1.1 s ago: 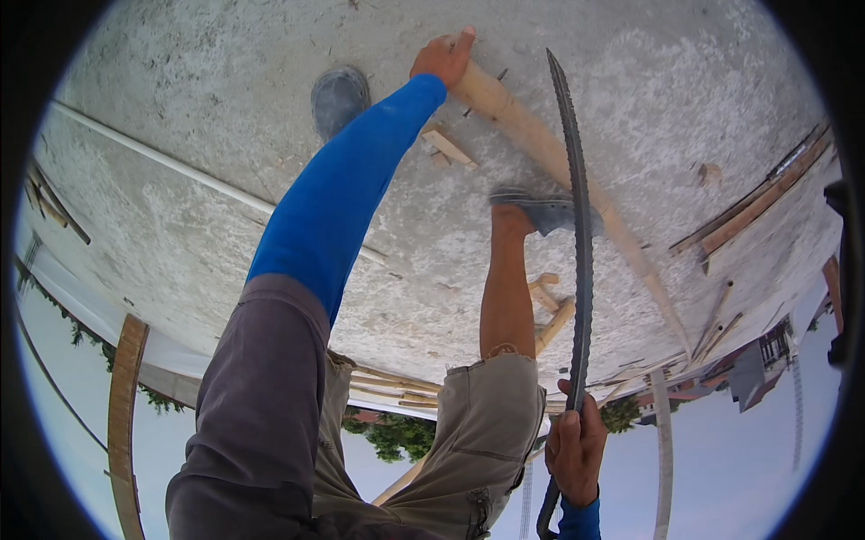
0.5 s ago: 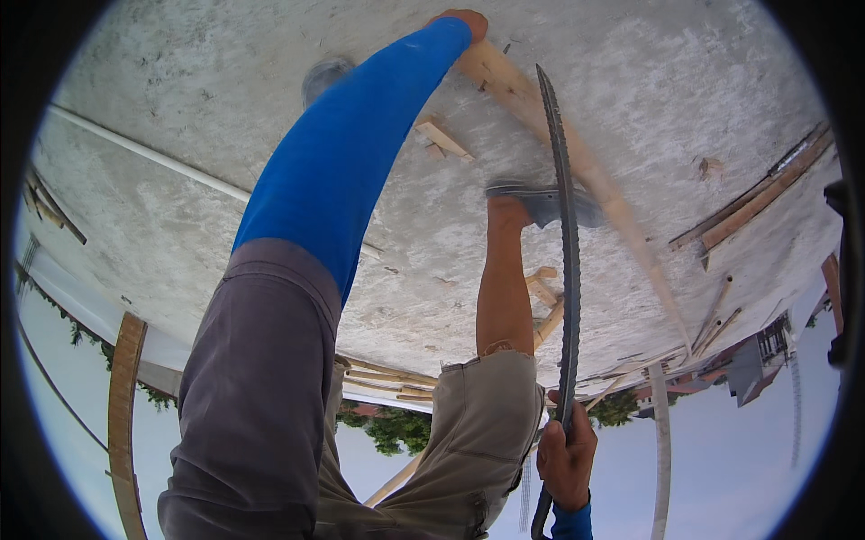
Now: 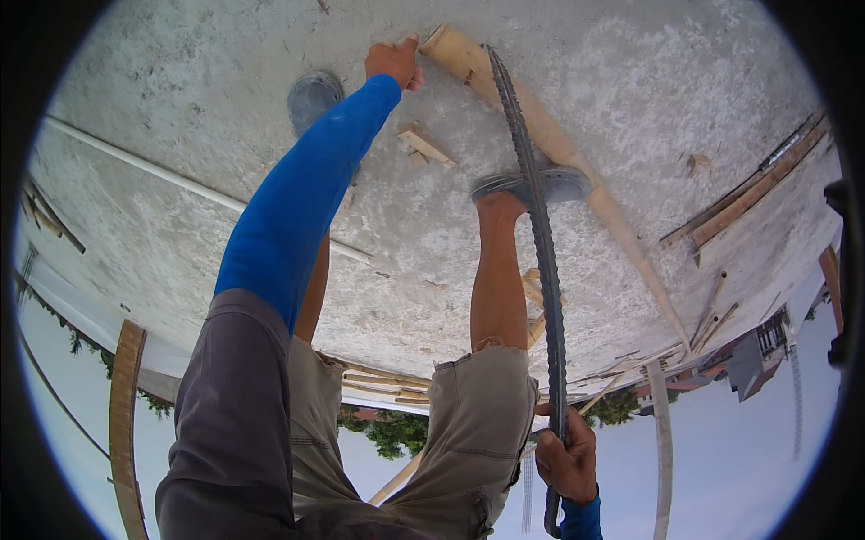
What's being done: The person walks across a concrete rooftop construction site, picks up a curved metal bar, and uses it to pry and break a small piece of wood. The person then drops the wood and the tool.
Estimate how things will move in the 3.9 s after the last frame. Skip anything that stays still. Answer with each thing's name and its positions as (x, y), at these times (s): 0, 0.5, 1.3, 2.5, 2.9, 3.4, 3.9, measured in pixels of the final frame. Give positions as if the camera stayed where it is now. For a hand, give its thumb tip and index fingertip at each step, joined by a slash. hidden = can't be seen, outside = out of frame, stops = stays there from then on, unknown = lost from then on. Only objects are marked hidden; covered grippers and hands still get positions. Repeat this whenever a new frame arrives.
curved steel rebar crowbar: (549, 277) (562, 317) (609, 101) (525, 249) (554, 219) (542, 214) (552, 198)
left hand: (415, 37)/(413, 56) (545, 328)/(556, 282) (669, 112)/(654, 191) (533, 206)/(527, 216) (561, 199)/(551, 210) (547, 184)/(539, 193) (555, 174)/(549, 179)
right hand: (545, 432)/(541, 415) (617, 406)/(628, 370) (582, 325)/(573, 333) (526, 396)/(533, 405) (591, 330)/(599, 339) (579, 317)/(588, 317) (591, 283)/(598, 282)

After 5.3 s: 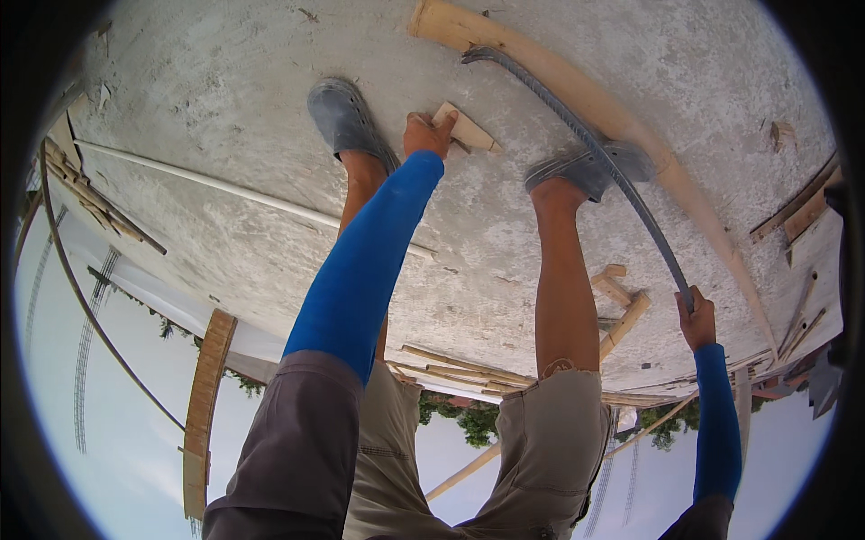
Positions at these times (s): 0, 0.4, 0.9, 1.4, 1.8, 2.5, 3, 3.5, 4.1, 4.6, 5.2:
curved steel rebar crowbar: (608, 162) (626, 172) (601, 258) (664, 362) (718, 356) (756, 333) (754, 326) (749, 317) (652, 289) (576, 281) (452, 264)
tapered wood wedge: (466, 128) (493, 106) (492, 158) (409, 137) (387, 76) stops
small splintered wood block: (781, 135) (781, 135) (781, 135) (781, 135) (781, 135) (781, 135) (778, 146) (604, 149) (482, 78) (509, 74) (514, 71)
left hand: (448, 118)/(424, 118) (501, 111)/(486, 103) (501, 175)/(480, 156) (412, 156)/(386, 129) (659, 84)/(659, 50) (764, 151)/(777, 143) (774, 155)/(775, 141) (583, 173)/(553, 127) (480, 104)/(463, 74) (506, 97)/(490, 67) (521, 92)/(499, 62)
right hand: (679, 295)/(687, 305) (691, 340)/(699, 357) (587, 495)/(596, 497) (579, 489)/(570, 485) (665, 442)/(655, 445) (748, 401)/(742, 414) (746, 404)/(743, 410) (743, 382)/(727, 386) (638, 451)/(635, 431) (523, 487)/(549, 455) (361, 486)/(402, 457)

